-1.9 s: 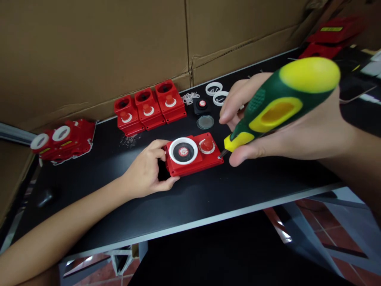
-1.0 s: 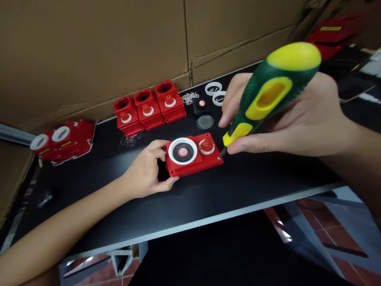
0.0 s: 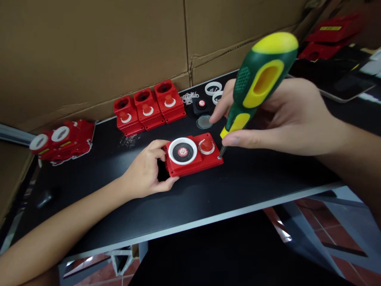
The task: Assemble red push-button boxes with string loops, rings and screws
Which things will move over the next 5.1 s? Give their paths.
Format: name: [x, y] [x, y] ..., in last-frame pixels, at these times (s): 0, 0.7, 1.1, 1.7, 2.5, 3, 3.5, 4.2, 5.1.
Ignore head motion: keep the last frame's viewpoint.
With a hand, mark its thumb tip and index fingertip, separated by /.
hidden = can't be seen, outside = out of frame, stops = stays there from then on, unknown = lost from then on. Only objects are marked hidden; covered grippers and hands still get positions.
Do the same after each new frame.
right hand: [217, 150]/[216, 126] [218, 152]/[229, 124] [220, 153]/[230, 117] [218, 150]/[220, 131] [217, 146]/[229, 122] [246, 130]/[226, 112] [231, 164]/[234, 112] [260, 97]/[249, 110] [223, 148]/[233, 144]

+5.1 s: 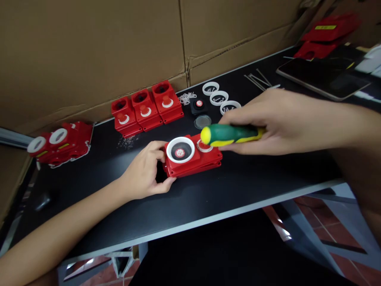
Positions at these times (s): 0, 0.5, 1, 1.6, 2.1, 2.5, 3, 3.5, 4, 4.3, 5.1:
green and yellow screwdriver: [241, 134] [246, 107] [238, 109] [223, 132] [223, 136] [218, 134] [202, 132] stops
red box cover with lamp: [192, 155] [193, 154] [194, 154] [194, 155] [193, 154] [192, 154] [191, 156] [198, 177] [204, 199] [203, 199] [198, 199]
white plastic ring: [180, 150] [180, 150] [180, 150] [180, 150] [180, 150] [181, 154] [175, 158] [185, 181] [195, 205] [191, 199] [185, 197]
clear plastic disc: hidden hidden hidden hidden hidden hidden hidden hidden [176, 154] [175, 153] [207, 116]
left hand: [173, 176]/[167, 163] [174, 175]/[167, 162] [174, 176]/[166, 163] [176, 177]/[166, 156] [175, 178]/[166, 156] [174, 175]/[163, 158] [170, 182]/[151, 165] unknown
right hand: [220, 148]/[230, 144] [236, 116]/[248, 112] [221, 122]/[227, 111] [206, 141]/[207, 129] [215, 141]/[211, 128] [214, 141]/[215, 135] [209, 137]/[211, 128] [195, 163]/[184, 151] [184, 167]/[176, 156] [187, 164]/[178, 155] [211, 126]/[208, 119]

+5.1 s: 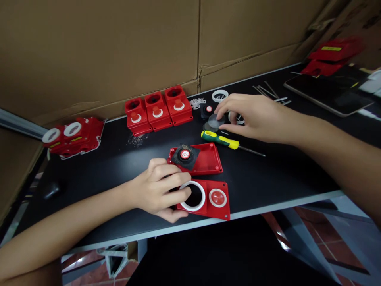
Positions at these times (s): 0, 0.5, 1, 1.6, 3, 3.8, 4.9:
red box cover with lamp: [204, 199] [204, 198] [204, 198] [204, 198] [204, 197] [207, 179] [210, 186]
white plastic ring: [192, 196] [192, 196] [192, 196] [192, 196] [192, 196] [198, 180] [200, 184]
black button cap with red label: [185, 156] [185, 156] [185, 156] [190, 132] [208, 108] stops
left hand: [188, 213]/[183, 194] [182, 198]/[184, 193] [177, 193]/[183, 194] [179, 192]/[185, 194] [187, 207]/[189, 185] [199, 202]/[193, 169] [199, 207]/[192, 178]
right hand: [219, 130]/[216, 124] [213, 134]/[217, 126] [210, 133]/[206, 130] [208, 133]/[205, 138] [218, 112]/[218, 114] [201, 196]/[210, 165] [205, 191]/[221, 175]

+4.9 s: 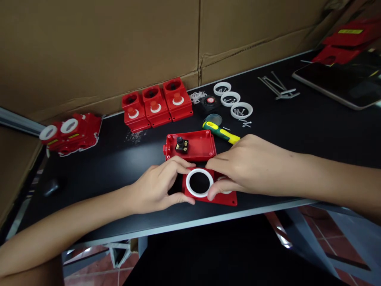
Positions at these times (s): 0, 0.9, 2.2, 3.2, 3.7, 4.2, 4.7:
left hand: [198, 207]/[191, 177] [199, 209]/[197, 171] [200, 205]/[193, 168] [199, 207]/[192, 169] [198, 207]/[182, 177] [197, 208]/[187, 173] [197, 206]/[192, 168]
right hand: [204, 190]/[222, 173] [198, 204]/[220, 174] [199, 195]/[219, 170] [207, 192]/[217, 171] [211, 173]/[219, 171] [208, 188]/[217, 172] [213, 177]/[218, 172]

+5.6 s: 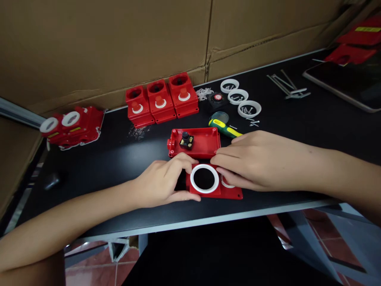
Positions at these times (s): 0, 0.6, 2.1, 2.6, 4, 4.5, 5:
white plastic ring: [205, 179] [204, 178] [212, 177] [273, 65] [254, 125] [243, 123] [240, 123]
left hand: [202, 206]/[191, 174] [202, 205]/[194, 169] [203, 205]/[191, 173] [200, 204]/[202, 165] stops
right hand: [219, 171]/[224, 171] [220, 173]/[225, 171] [215, 181]/[198, 161] [256, 86]/[255, 60] [246, 132]/[253, 120] [240, 129]/[243, 120] [241, 128]/[235, 125]

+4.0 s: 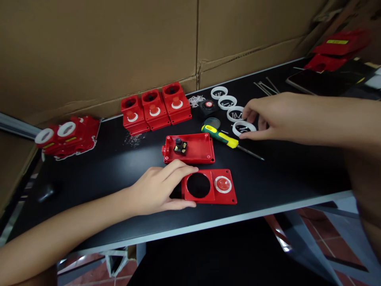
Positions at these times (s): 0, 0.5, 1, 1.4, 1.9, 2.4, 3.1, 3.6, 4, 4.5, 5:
red box cover with lamp: [209, 187] [209, 186] [209, 186] [209, 186] [209, 186] [209, 186] [203, 170] [188, 142] [190, 150] [192, 153] [193, 154]
white plastic ring: [244, 130] [234, 129] [231, 129] [240, 127] [237, 128] [245, 132] [245, 127] stops
left hand: [196, 208]/[197, 171] [197, 208]/[197, 172] [196, 208]/[198, 170] [196, 207]/[197, 171] [195, 207]/[198, 171] [195, 207]/[198, 170] [187, 193]/[177, 157] [177, 159]/[165, 128] [176, 166]/[172, 132] [178, 169]/[176, 135] [182, 171]/[177, 138]
right hand: [238, 136]/[244, 124] [232, 134]/[234, 125] [232, 133]/[227, 130] [241, 134]/[235, 127] [238, 133]/[235, 128] [243, 135]/[245, 127] [240, 120]/[256, 116] [231, 126]/[239, 121] [225, 133]/[230, 128] [218, 152]/[209, 149] [217, 155]/[215, 147]

